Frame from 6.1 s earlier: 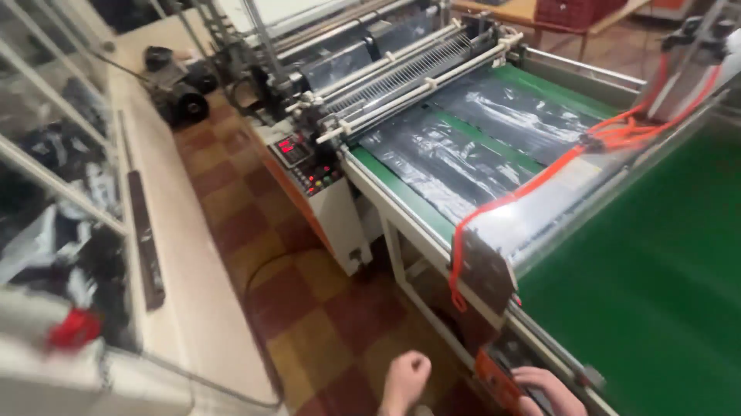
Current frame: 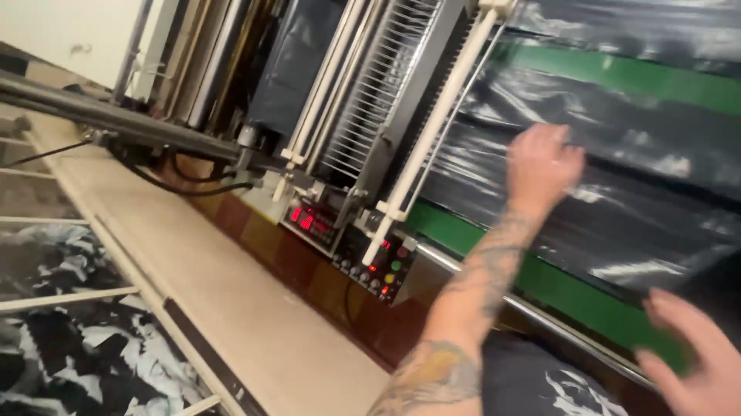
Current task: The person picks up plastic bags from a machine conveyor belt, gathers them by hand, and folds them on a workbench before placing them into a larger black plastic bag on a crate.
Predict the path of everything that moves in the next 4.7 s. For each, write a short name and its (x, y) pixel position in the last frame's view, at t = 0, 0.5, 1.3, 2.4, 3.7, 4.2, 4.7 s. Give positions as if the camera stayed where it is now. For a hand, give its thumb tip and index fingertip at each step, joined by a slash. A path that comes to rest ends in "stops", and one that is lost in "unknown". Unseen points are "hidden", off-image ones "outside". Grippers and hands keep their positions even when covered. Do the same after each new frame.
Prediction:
left hand: (580, 155)/(574, 141) (658, 127)/(660, 106) outside (499, 90)/(500, 81) (541, 347)/(548, 324) outside/(426, 409) (448, 404)/(441, 409)
right hand: (637, 326)/(658, 277) (737, 312)/outside (735, 357)/outside (680, 338)/(715, 333) (664, 364)/(679, 378) (680, 383)/(696, 407) (685, 381)/(698, 405)

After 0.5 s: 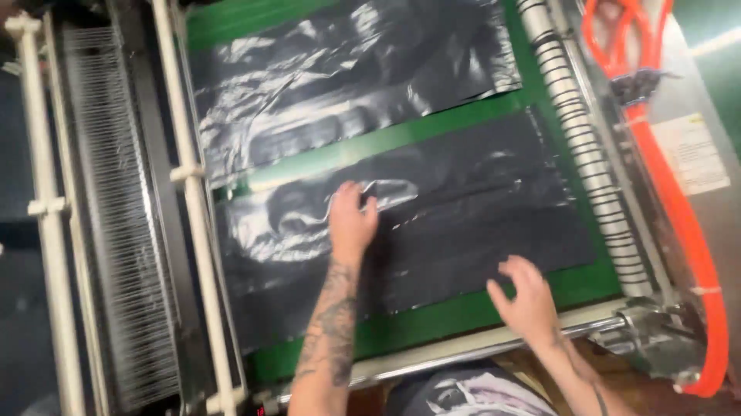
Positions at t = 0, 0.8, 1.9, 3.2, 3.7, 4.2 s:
left hand: (371, 197)/(362, 183) (264, 119)/(250, 108) (242, 248)/(239, 239) (423, 415)/(413, 395) outside outside
right hand: (495, 282)/(505, 267) (516, 311)/(525, 314) (488, 322)/(502, 297) (495, 348)/(509, 346) (508, 358)/(528, 362) (509, 355)/(529, 358)

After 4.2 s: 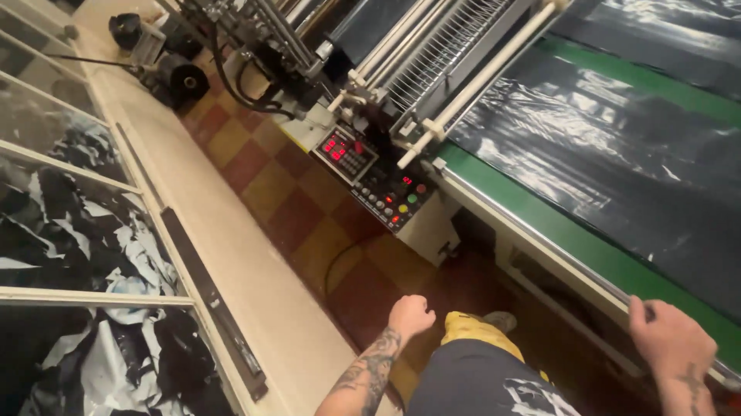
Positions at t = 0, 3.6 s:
left hand: (430, 312)/(422, 317) outside

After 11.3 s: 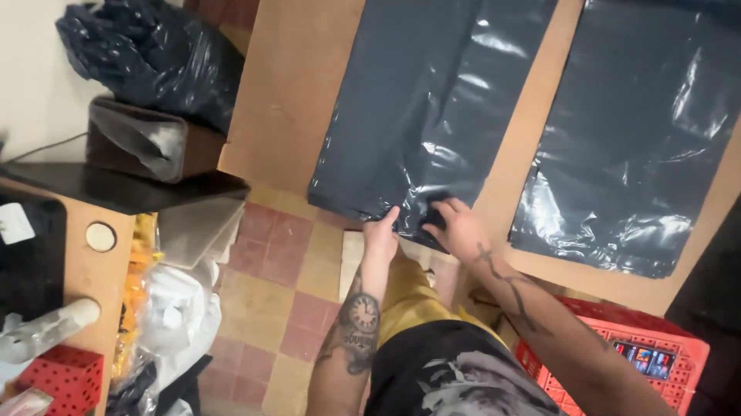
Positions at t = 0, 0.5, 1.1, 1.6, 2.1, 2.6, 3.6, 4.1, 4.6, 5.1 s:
stack of black plastic bags: (428, 104) (432, 93) (420, 79) (452, 70) stops
single black plastic bag: hidden hidden (434, 69) (511, 151) (496, 319) outside outside outside outside outside
left hand: (394, 205)/(387, 207) (411, 187)/(388, 190) (372, 194)/(388, 210) outside (517, 115)/(517, 118) (513, 368)/(514, 349) outside outside outside outside
right hand: (426, 227)/(434, 207) (416, 221)/(421, 202) (450, 209)/(450, 211) unknown

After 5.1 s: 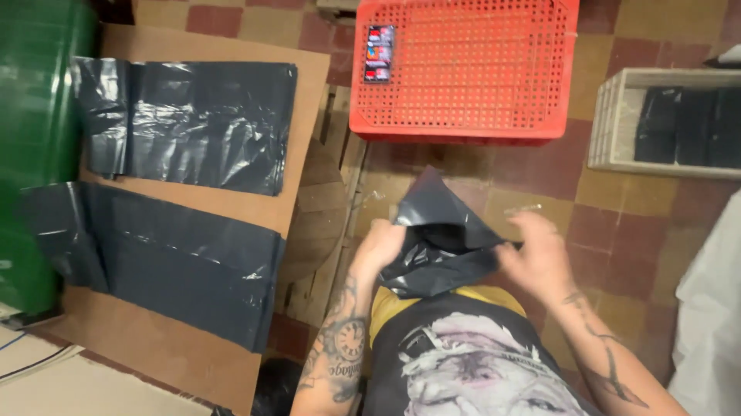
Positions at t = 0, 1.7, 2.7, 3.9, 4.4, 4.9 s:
single black plastic bag: (440, 237) outside (625, 303) (544, 295) outside (546, 284)
left hand: (412, 228)/(404, 235) (665, 24)/(667, 49) (626, 294)/(648, 256) (467, 190)/(476, 190) outside (422, 260)/(431, 254)
right hand: (497, 255)/(509, 222) (677, 354)/(679, 353) (711, 320)/(701, 319) (678, 380)/(698, 370) outside outside

